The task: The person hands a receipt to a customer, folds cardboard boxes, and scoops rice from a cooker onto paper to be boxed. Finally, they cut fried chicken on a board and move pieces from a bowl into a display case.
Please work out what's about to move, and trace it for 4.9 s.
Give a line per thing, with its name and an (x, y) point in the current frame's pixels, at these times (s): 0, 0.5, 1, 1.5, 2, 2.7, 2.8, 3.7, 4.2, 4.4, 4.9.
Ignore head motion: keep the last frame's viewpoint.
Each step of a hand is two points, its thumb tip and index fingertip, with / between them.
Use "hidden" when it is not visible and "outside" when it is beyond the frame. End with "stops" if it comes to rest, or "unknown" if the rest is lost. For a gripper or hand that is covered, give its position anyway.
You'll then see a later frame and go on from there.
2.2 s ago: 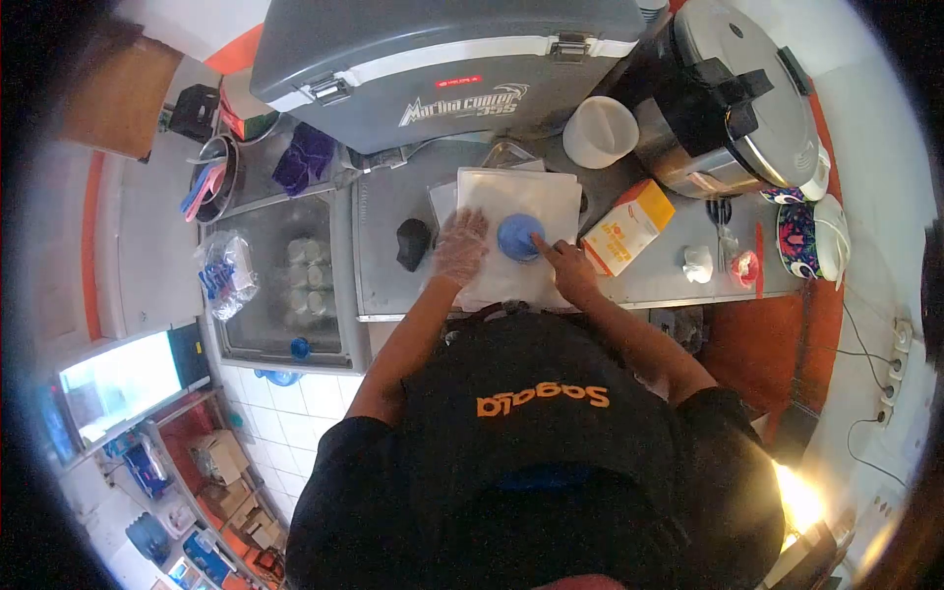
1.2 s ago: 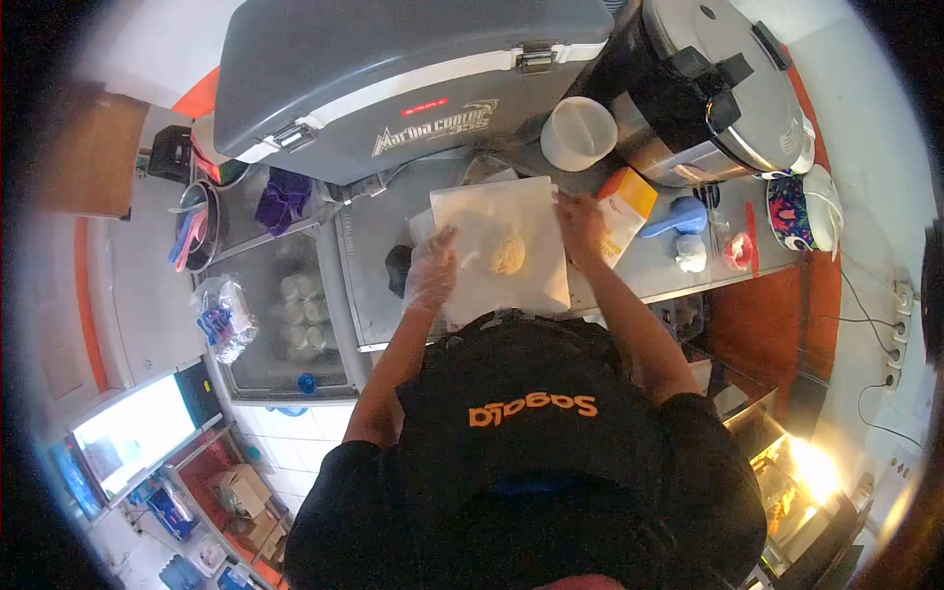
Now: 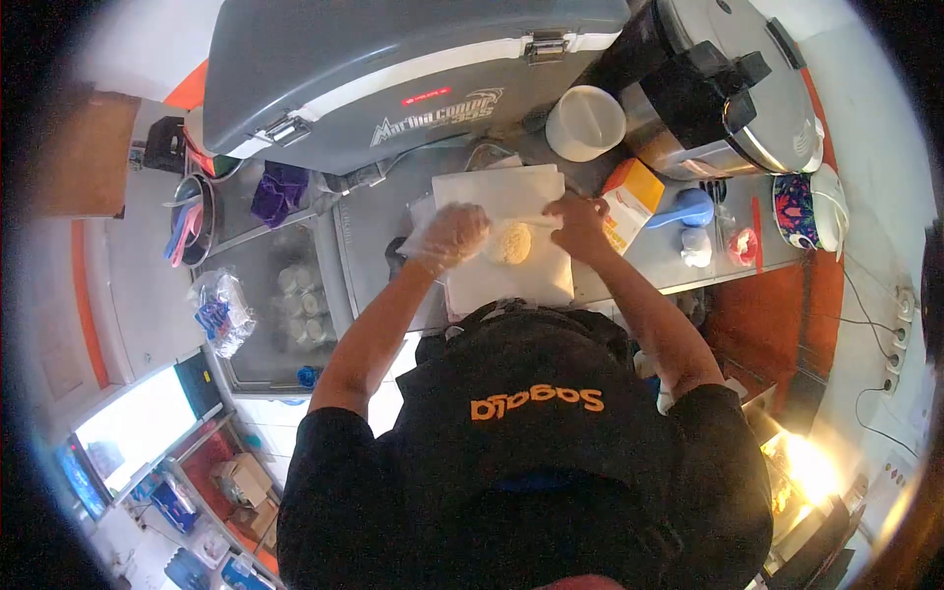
rice portion in white wrapping paper: (509, 243) (497, 263) (497, 277) (503, 278) (506, 248) (504, 249) (502, 250) (471, 251) (587, 344) (568, 422) (456, 520)
paper-wrapped rice ball: (696, 248) (696, 248) (696, 248) (696, 248) (696, 248) (696, 248) (696, 248) (696, 248) (696, 248) (696, 248) (706, 292)
left hand: (478, 234)/(477, 229) (455, 236)/(451, 227) (489, 295)/(482, 293) (506, 262)/(505, 240) (476, 236)/(479, 228) (481, 262)/(475, 244) (479, 261)/(475, 245) (466, 277)/(475, 260) (559, 369)/(559, 364) (647, 342)/(632, 346) (736, 280)/(729, 266)
right hand: (554, 232)/(543, 208) (532, 277)/(511, 243) (521, 276)/(516, 248) (520, 260)/(517, 243) (539, 226)/(540, 224) (538, 260)/(534, 243) (539, 253)/(534, 235) (497, 249)/(521, 239) (586, 382)/(605, 363) (570, 449)/(583, 437) (472, 522)/(468, 522)

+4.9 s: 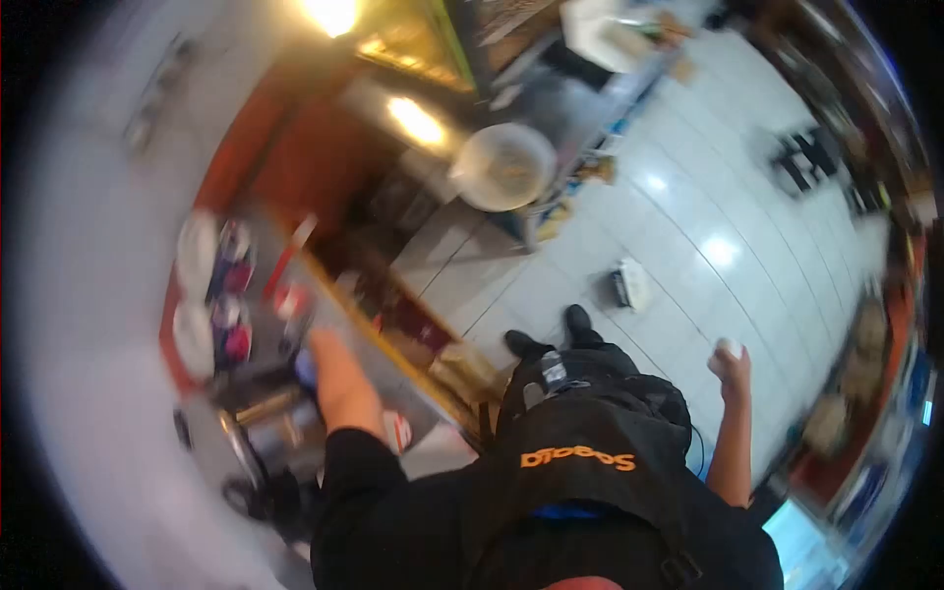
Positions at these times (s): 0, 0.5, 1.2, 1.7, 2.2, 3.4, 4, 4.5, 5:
rice portion in white wrapping paper: (727, 351) (724, 413) (794, 301) (774, 264) (765, 257) (676, 1) stops
paper-wrapped rice ball: (331, 331) (340, 311) (560, 56) hidden hidden (601, 56) stops
white cardboard takeaway box: (628, 283) (628, 283) (628, 283) (628, 283) (622, 267) (718, 39) outside stops
left hand: (305, 287)/(305, 299) (345, 297)/(339, 294) (593, 47)/(567, 44) (616, 236)/(605, 237) (605, 284)/(605, 288) (707, 63)/(684, 51) (697, 16)/(680, 2) outside outside
right hand: (715, 352)/(723, 342) (717, 405)/(723, 402) (787, 302)/(788, 301) (770, 286)/(770, 285) (759, 292)/(762, 290) (743, 40)/(742, 34) (696, 4)/(691, 6) (750, 7)/(744, 8) (783, 50)/(780, 52)

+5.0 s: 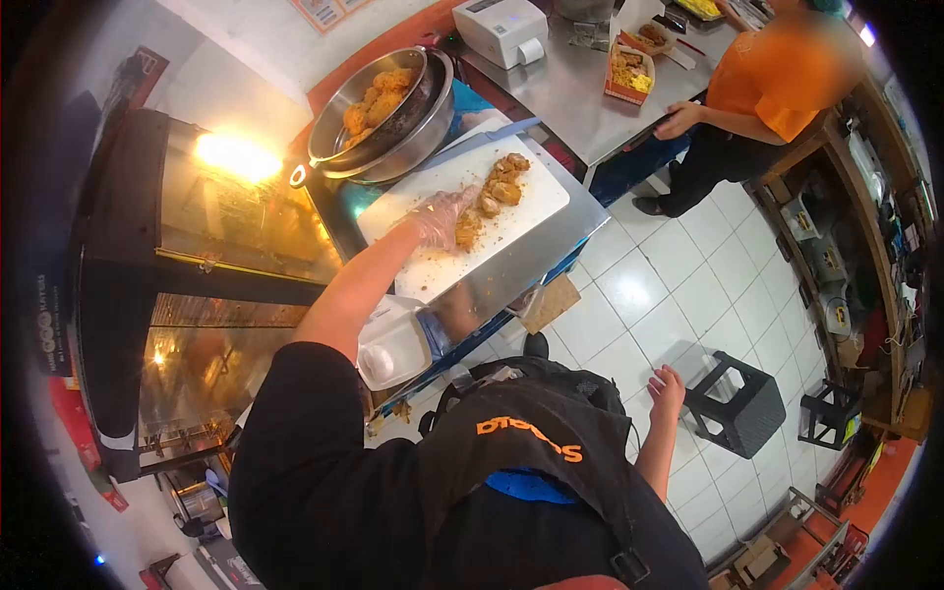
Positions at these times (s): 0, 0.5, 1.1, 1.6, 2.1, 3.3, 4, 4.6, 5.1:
chopped fried chicken portion: (468, 226) (434, 221) (370, 326) (406, 339) stops
sliced fried chicken portion: (503, 181) (503, 181) (503, 181) (503, 181) (507, 179) (464, 175) (276, 435) (299, 414) (299, 414)
left hand: (453, 253)/(473, 190) (446, 232)/(440, 209) (359, 317)/(375, 294) (385, 346)/(381, 337) (479, 220)/(502, 186) (474, 194)/(469, 169) (286, 425)/(278, 422) (277, 446)/(273, 442) (287, 438)/(290, 439)
right hand: (663, 371)/(663, 363) (662, 363)/(661, 357) (653, 331)/(649, 329) (606, 302)/(601, 296) (636, 311)/(632, 306) (654, 341)/(650, 337) (588, 301)/(587, 298) (362, 376)/(360, 365) (134, 447)/(130, 433)

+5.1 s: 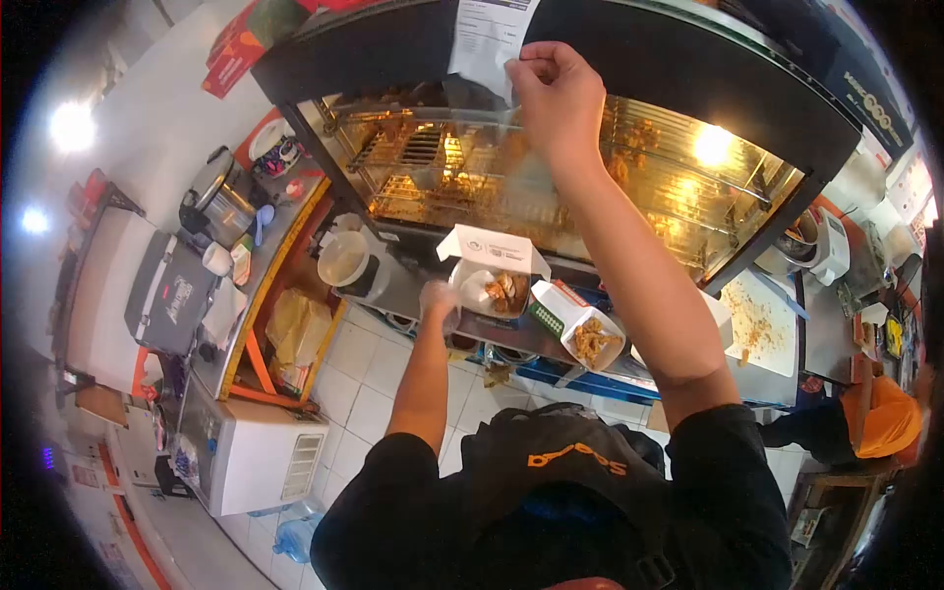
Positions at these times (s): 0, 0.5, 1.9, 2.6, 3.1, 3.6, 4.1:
rice portion in white wrapping paper: (648, 343) (648, 343) (739, 372) (817, 306) hidden hidden hidden
paper-wrapped rice ball: (475, 291) hidden (627, 367) (796, 353) (821, 343) stops
white cardboard takeaway box: (714, 322) (714, 322) (764, 363) (831, 304) (837, 287) stops
white cardboard takeaway box: (493, 277) (487, 276) (666, 355) (814, 343) (832, 329) stops
small green-and-white carton of fried chicken: (578, 326) (578, 326) (578, 326) (578, 326) (578, 326) (578, 326) (600, 344)
chopped fried chicken portion: (679, 351) (679, 351) (756, 380) (829, 319) hidden hidden hidden
sliced fried chicken portion: (503, 292) hidden (660, 384) (811, 366) (829, 352) stops
white paper receipt: (491, 44) (466, 293) (683, 355) (825, 345) (839, 333) stops
left hand: (452, 291)/(447, 294) (464, 325)/(457, 311) (605, 392)/(585, 395) (785, 351)/(780, 359) (821, 344)/(813, 345) (662, 344)/(661, 338) (591, 360)/(578, 351)
right hand: (511, 72)/(524, 65) (486, 284)/(486, 278) (767, 405)/(763, 394) (838, 327)/(832, 327) (850, 382)/(846, 378) (803, 384)/(802, 377) (764, 377)/(758, 372)

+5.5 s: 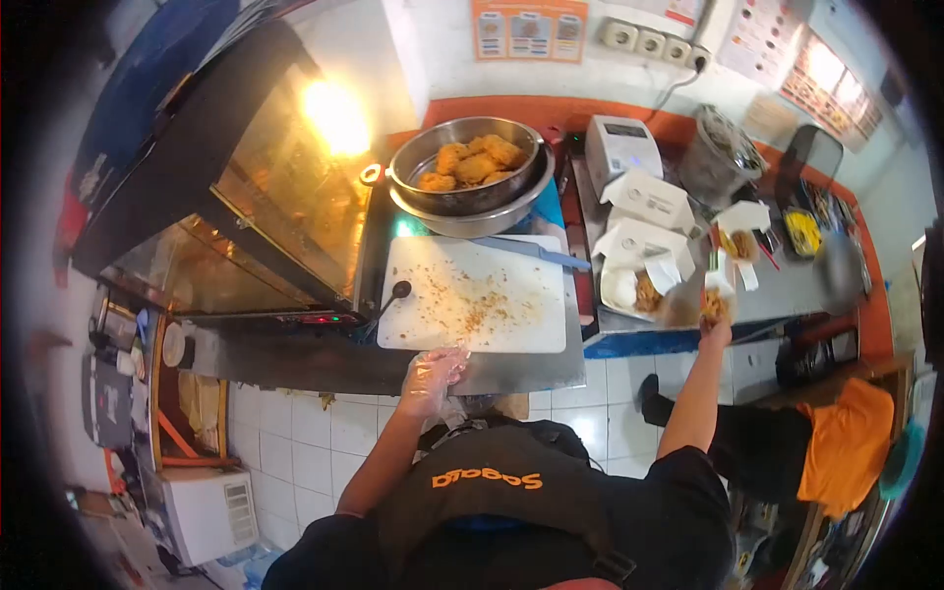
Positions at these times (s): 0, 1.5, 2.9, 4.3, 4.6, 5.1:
small green-and-white carton of fried chicken: (717, 295) (691, 296) stops
sliding glass display case door: (214, 273) (177, 278) (137, 281) stops
red-handled steel strainer pot nested in a bowl: (469, 173) (469, 173) (466, 168) (460, 323) (453, 326) (452, 327)
breaded fried chicken piece: hidden hidden hidden (492, 303) (474, 298) (189, 264)
left hand: (461, 359)/(465, 354) (193, 291)/(178, 290) (353, 364)/(357, 355) (477, 309)/(486, 303) (469, 309)/(491, 294) (194, 282)/(206, 266)
right hand: (721, 309)/(717, 307) (273, 324)/(282, 289) (512, 200)/(513, 205) (496, 405)/(505, 392) (493, 404)/(502, 390) (499, 405)/(510, 386)

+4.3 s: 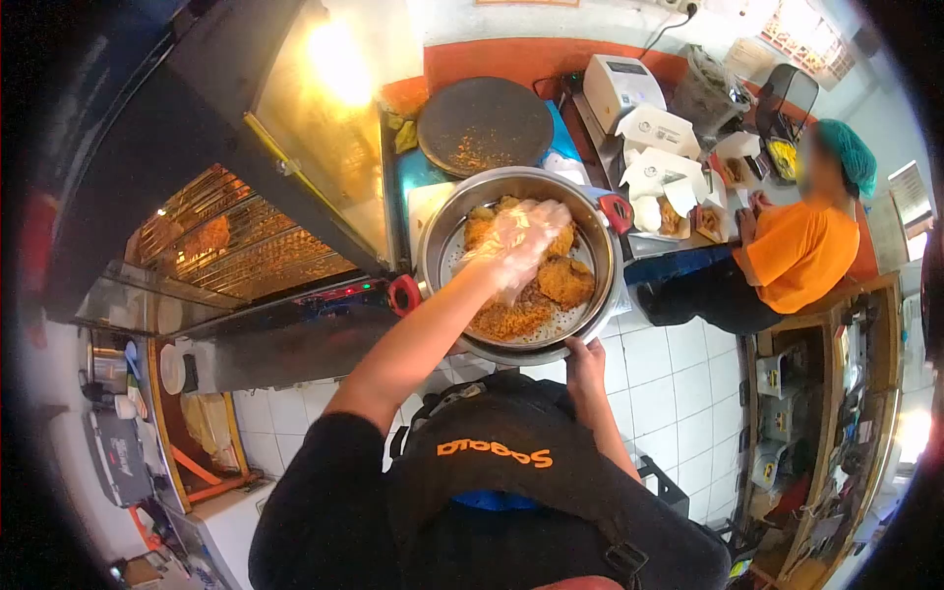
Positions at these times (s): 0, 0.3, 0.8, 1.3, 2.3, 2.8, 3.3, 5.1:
red-handled steel strainer pot nested in a bowl: (519, 263) (496, 273) (483, 277) (496, 273) (502, 275) (474, 293) (480, 284) (457, 296)
breaded fried chicken piece: (552, 236) (538, 232) (205, 243) (244, 169) hidden hidden hidden hidden
breaded fried chicken piece: (484, 232) (484, 232) (484, 232) (484, 232) (473, 231) (265, 245) hidden hidden
left hand: (538, 244)/(545, 238) (537, 244)/(554, 227) (219, 264)/(229, 242) (240, 138)/(239, 119) (469, 251)/(473, 257) (204, 272)/(204, 262) (283, 246)/(269, 215) (202, 174)/(201, 180)

